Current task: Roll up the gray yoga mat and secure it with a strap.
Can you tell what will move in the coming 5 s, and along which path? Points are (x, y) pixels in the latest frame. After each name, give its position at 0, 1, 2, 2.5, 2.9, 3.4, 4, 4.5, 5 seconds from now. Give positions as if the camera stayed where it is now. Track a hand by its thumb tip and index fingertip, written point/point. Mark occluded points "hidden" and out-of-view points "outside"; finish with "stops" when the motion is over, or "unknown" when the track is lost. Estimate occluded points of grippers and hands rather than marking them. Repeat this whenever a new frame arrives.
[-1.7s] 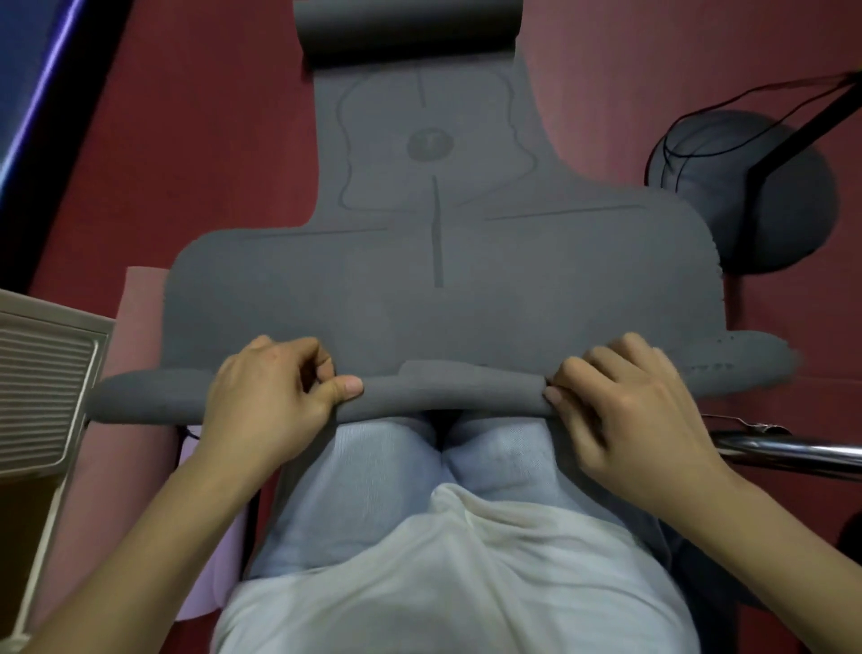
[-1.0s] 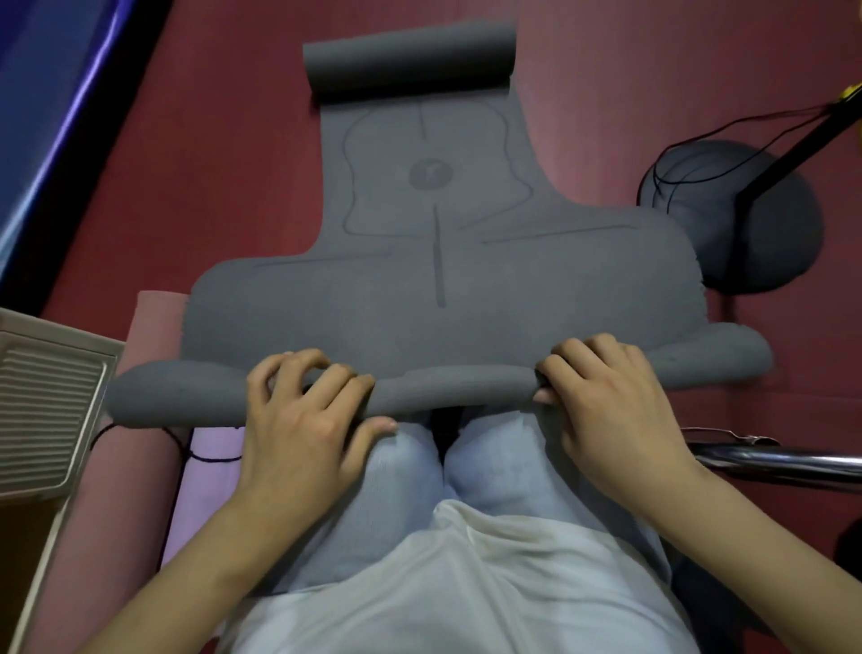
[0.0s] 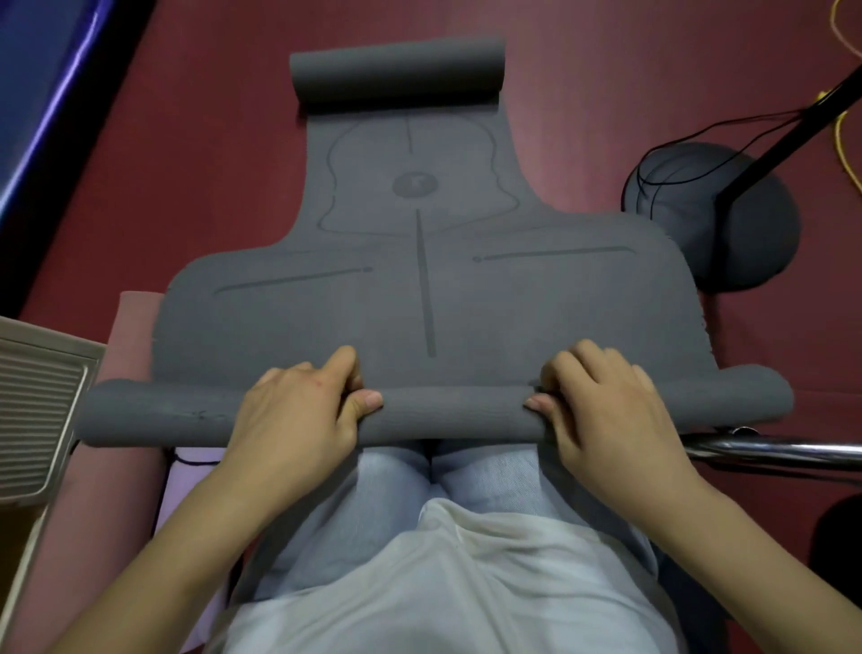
gray yoga mat: (428, 317) (425, 290) (423, 270) (427, 266) (428, 260) (422, 253) (432, 348) (430, 330) (431, 317)
left hand: (375, 387)/(345, 392) (387, 387)/(348, 360) (379, 310)/(357, 316) (387, 366)/(366, 318) (417, 356)/(376, 294) (409, 342)/(374, 290) (363, 501)/(381, 455) (375, 451)/(378, 398) (401, 454)/(381, 380)
right hand: (538, 384)/(556, 391) (514, 320)/(527, 336) (473, 311)/(510, 298) (468, 274)/(500, 272) (460, 340)/(495, 272) (487, 305)/(478, 269) (526, 445)/(510, 411) (490, 416)/(468, 370) (493, 425)/(486, 362)

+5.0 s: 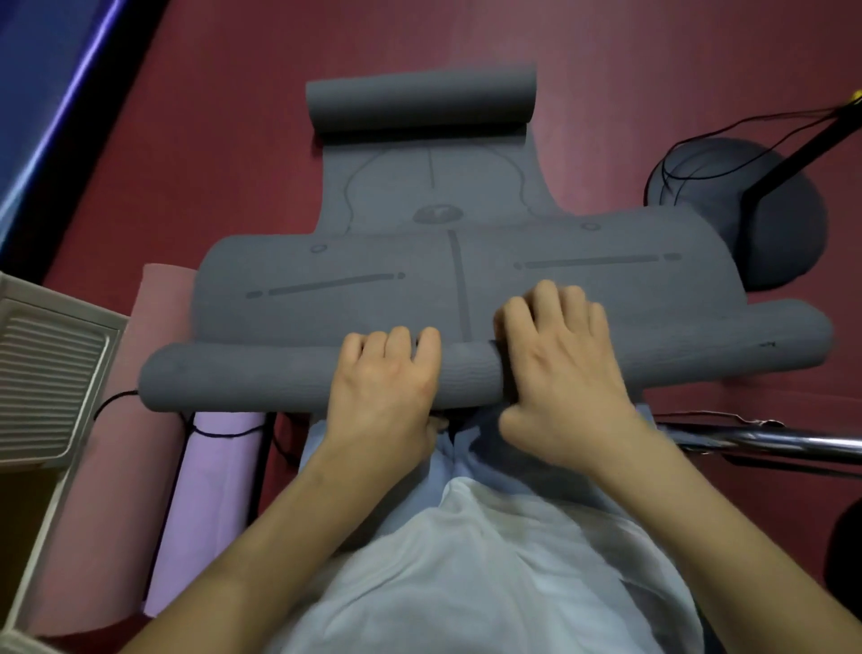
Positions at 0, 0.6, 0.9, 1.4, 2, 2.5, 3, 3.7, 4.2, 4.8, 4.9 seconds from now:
gray yoga mat: (462, 297) (455, 280) (455, 275) (455, 255) (456, 241) (474, 321) (465, 314) (461, 296) (462, 276) (461, 257) (461, 253)
left hand: (425, 431)/(410, 357) (418, 386)/(414, 343) (426, 366)/(418, 301) (418, 362)/(409, 316) (435, 337)/(418, 288) (438, 478)/(440, 421) (422, 430)/(419, 390) (415, 406)/(418, 354) (447, 377)/(435, 317) (456, 361)/(451, 286) (454, 350)/(453, 272)
right hand: (521, 404)/(517, 342) (510, 406)/(500, 324) (487, 397)/(499, 317) (449, 355)/(482, 279) (483, 324)/(482, 273) (532, 439)/(525, 408) (519, 428)/(503, 373) (497, 406)/(489, 350) (513, 407)/(502, 308) (501, 355)/(477, 292) (506, 341)/(475, 287)

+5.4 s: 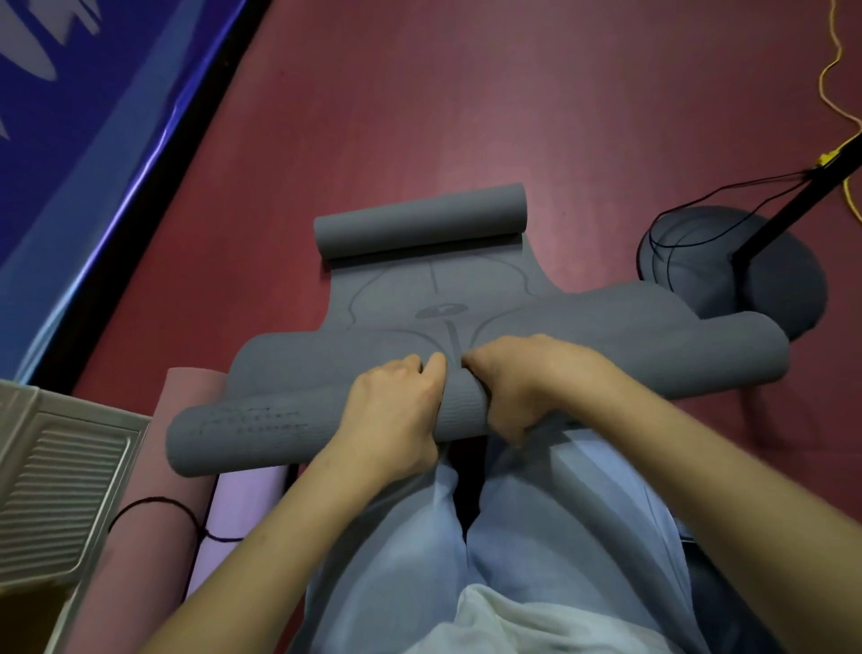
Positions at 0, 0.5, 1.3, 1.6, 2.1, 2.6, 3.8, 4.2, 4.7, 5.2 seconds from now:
gray yoga mat: (454, 353) (454, 343) (439, 334) (443, 334) (443, 335) (463, 371) (464, 400) (464, 388) (451, 381) (443, 375)
left hand: (435, 429)/(430, 376) (439, 434)/(441, 372) (435, 406)/(413, 347) (435, 432)/(409, 355) (426, 385)/(417, 334) (444, 437)/(438, 386) (457, 491)/(438, 420) (463, 481)/(449, 388) (451, 462)/(438, 381) (445, 500)/(405, 382)
right hand: (509, 433)/(481, 390) (507, 405)/(487, 363) (505, 398)/(472, 352) (500, 397)/(469, 351) (482, 387)/(465, 328) (506, 441)/(493, 389) (526, 493)/(495, 399) (476, 495)/(482, 387) (469, 469)/(471, 374) (460, 432)/(459, 352)

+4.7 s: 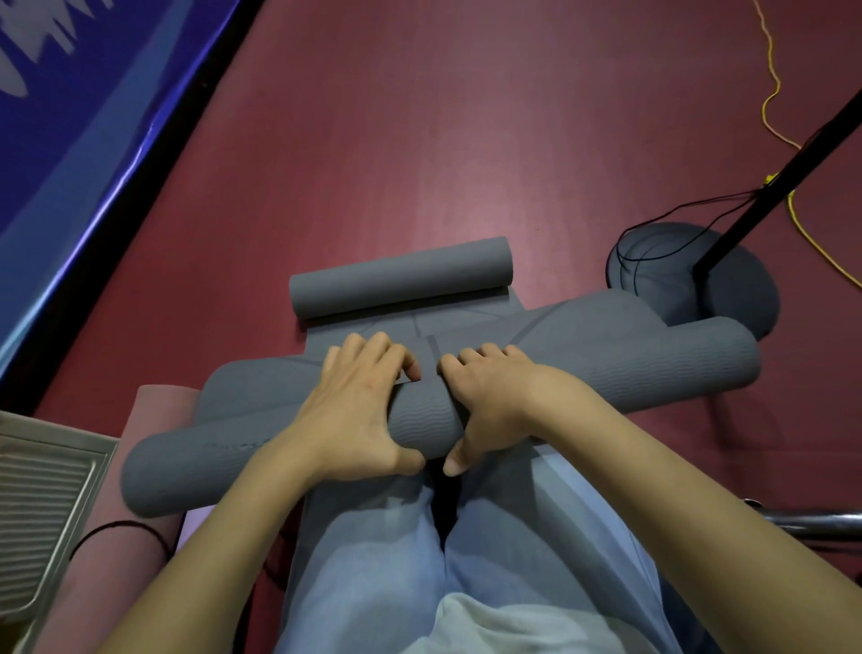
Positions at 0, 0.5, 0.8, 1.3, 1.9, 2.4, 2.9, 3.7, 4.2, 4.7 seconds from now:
gray yoga mat: (427, 386) (419, 381) (420, 378) (416, 362) (422, 348) (451, 423) (435, 415) (419, 415) (426, 403) (422, 362)
left hand: (427, 464)/(413, 386) (423, 504)/(382, 389) (429, 476)/(393, 375) (415, 433)/(395, 367) (421, 440)/(400, 387) (437, 540)/(410, 476) (430, 520)/(407, 454) (441, 477)/(405, 395) (423, 475)/(397, 411) (424, 461)/(397, 403)
right hand: (445, 471)/(447, 380) (436, 435)/(435, 359) (438, 429)/(440, 357) (421, 368)/(437, 347) (400, 355)/(450, 367) (438, 471)/(479, 462) (421, 418)/(466, 420) (412, 366)/(458, 397) (425, 345)/(455, 372) (421, 370)/(461, 391)

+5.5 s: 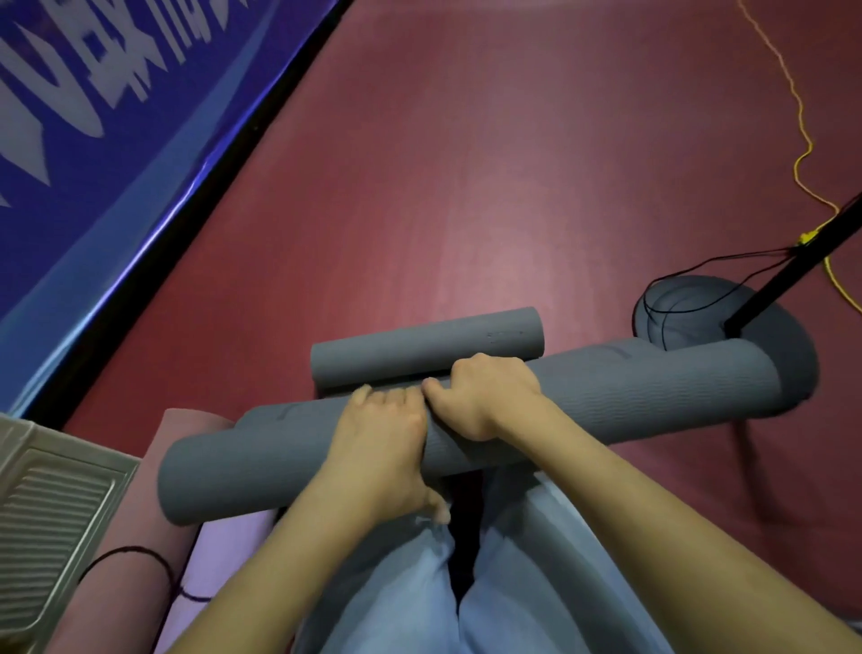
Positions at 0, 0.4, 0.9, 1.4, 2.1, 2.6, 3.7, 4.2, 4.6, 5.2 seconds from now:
gray yoga mat: (438, 429) (453, 407) (463, 407) (492, 517) (480, 478) (463, 454) (459, 412) (453, 400) (456, 390) (452, 417)
left hand: (451, 503)/(425, 401) (435, 470)/(411, 404) (429, 478)/(407, 414) (446, 639)/(415, 550) (442, 563)/(445, 471) (449, 533)/(419, 434) (434, 469)/(439, 409) (429, 468)/(408, 383) (429, 446)/(414, 375) (424, 473)/(413, 399)
right hand: (429, 371)/(468, 402) (473, 440)/(486, 377) (513, 461)/(501, 385) (568, 632)/(544, 532) (538, 588)/(529, 478) (536, 537)/(505, 444) (527, 441)/(493, 376) (514, 443)/(480, 365) (501, 431)/(477, 355) (513, 454)/(486, 379)

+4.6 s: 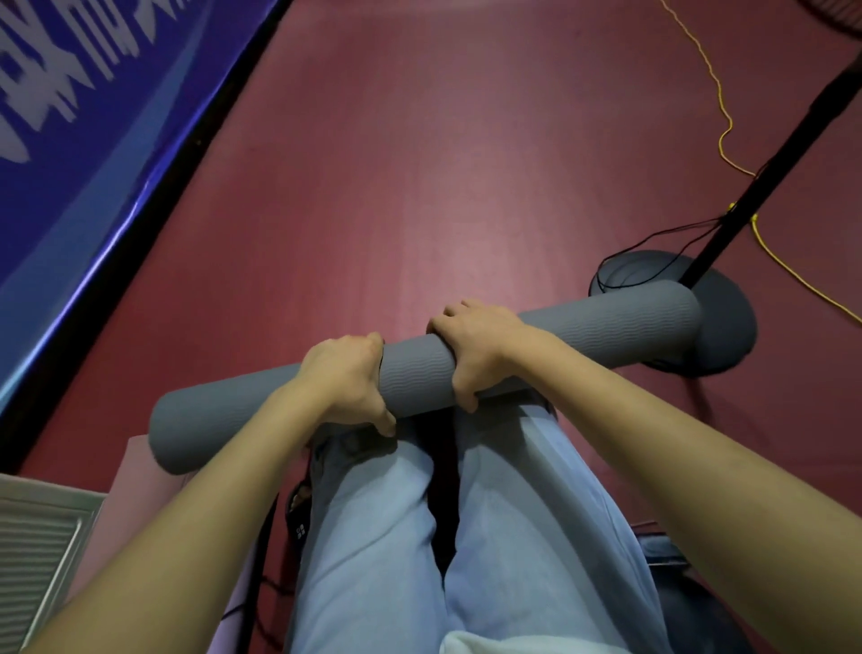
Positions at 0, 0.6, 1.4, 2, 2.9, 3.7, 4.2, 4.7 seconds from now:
gray yoga mat: (418, 375) (414, 399) (450, 454) (421, 436) (406, 400) (393, 389) (416, 405) (418, 433)
left hand: (397, 432)/(376, 366) (393, 456)/(376, 387) (398, 548)/(375, 473) (398, 551)/(398, 472) (382, 418)/(366, 376) (392, 477)/(364, 353) (409, 484)/(377, 417) (412, 516)/(394, 453)
right hand: (464, 407)/(435, 340) (474, 426)/(443, 359) (490, 547)/(458, 435) (474, 542)/(453, 439) (448, 452)/(436, 396) (409, 461)/(403, 357) (459, 465)/(444, 390) (457, 511)/(437, 410)

